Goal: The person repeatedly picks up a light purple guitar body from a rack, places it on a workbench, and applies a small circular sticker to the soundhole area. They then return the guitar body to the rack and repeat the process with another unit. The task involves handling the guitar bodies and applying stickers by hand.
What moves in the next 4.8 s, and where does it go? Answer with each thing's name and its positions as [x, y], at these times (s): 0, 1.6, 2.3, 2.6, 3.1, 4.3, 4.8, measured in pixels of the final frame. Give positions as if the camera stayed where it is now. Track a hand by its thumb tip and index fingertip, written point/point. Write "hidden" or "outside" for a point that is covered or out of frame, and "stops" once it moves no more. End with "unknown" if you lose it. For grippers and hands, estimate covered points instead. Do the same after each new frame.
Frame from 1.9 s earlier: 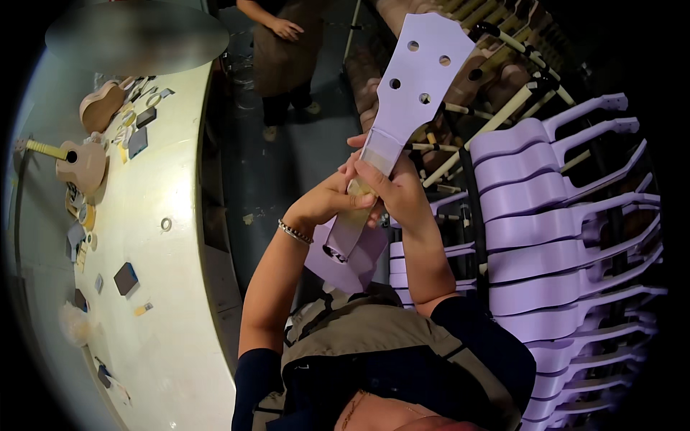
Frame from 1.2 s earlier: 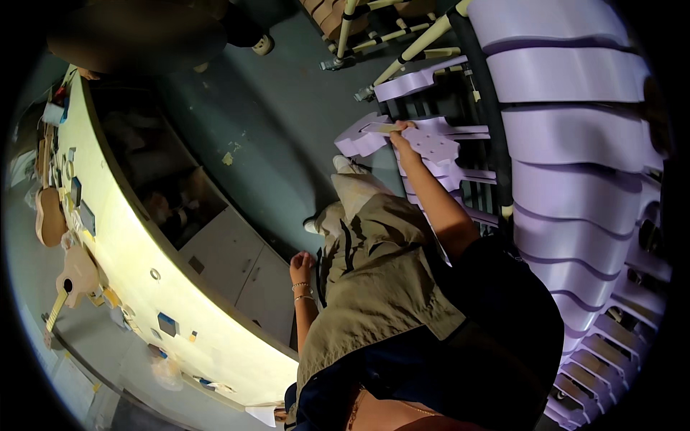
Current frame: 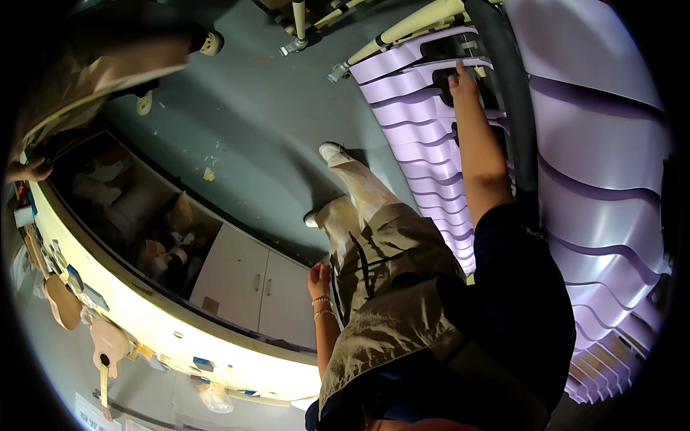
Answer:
light purple guitar body: [405, 83] [373, 419] hidden hidden hidden hidden hidden
light purple guitar body: [414, 109] [255, 309] [288, 351] [290, 352] [298, 360] [289, 367] [286, 355]
left hand: [322, 263]/[321, 262] [257, 379]/[252, 368] [315, 430]/[314, 425] [313, 429]/[318, 424] [329, 423]/[329, 420] outside outside
right hand: [450, 64]/[460, 64] [266, 400]/[227, 399] [223, 358]/[237, 353] [214, 361]/[234, 355] [216, 379]/[235, 368] unknown

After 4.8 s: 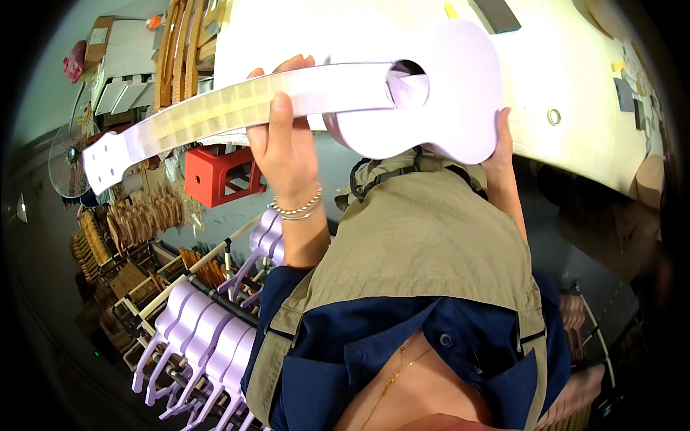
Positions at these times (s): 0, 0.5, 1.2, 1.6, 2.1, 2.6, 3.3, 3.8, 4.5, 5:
light purple guitar body: [377, 89] [392, 97] [334, 108] [331, 119] [341, 144] [331, 118] [342, 120] [399, 73] [340, 77] [346, 85]
left hand: [275, 101]/[263, 70] [329, 143]/[309, 52] [235, 142]/[229, 132] [242, 153]/[246, 145] [302, 143]/[314, 133] [259, 154]/[269, 138] [230, 131]/[220, 114] [394, 56]/[354, 2] [242, 64]/[253, 48] [244, 106]/[260, 93]
right hand: [502, 111]/[476, 97] [458, 113]/[468, 90] [444, 136]/[457, 95] [435, 137]/[452, 84] [395, 194]/[408, 76] [462, 122]/[441, 61] [437, 128]/[461, 61] [440, 122]/[468, 53] [497, 105]/[471, 84] [504, 108]/[464, 81]

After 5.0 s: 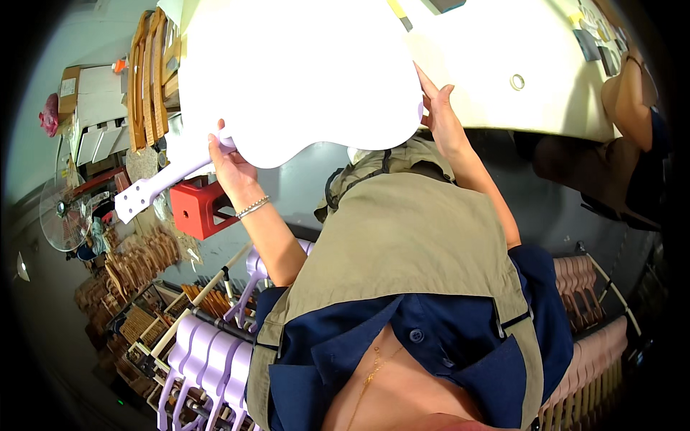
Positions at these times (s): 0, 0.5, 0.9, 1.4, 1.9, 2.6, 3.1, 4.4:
light purple guitar body: [296, 97] [303, 111] [321, 110] [351, 98] [328, 97] [324, 96] [322, 98] [303, 95]
left hand: [208, 136]/[222, 121] [219, 126]/[231, 109] [232, 127]/[241, 99] [262, 113]/[241, 78] [187, 136]/[196, 95] [183, 130]/[196, 87] [190, 127]/[208, 79] [130, 141]/[157, 95]
right hand: [455, 83]/[413, 67] [466, 87]/[425, 71] [444, 106]/[438, 85] [465, 99]/[450, 79] [466, 79]/[441, 74] unknown

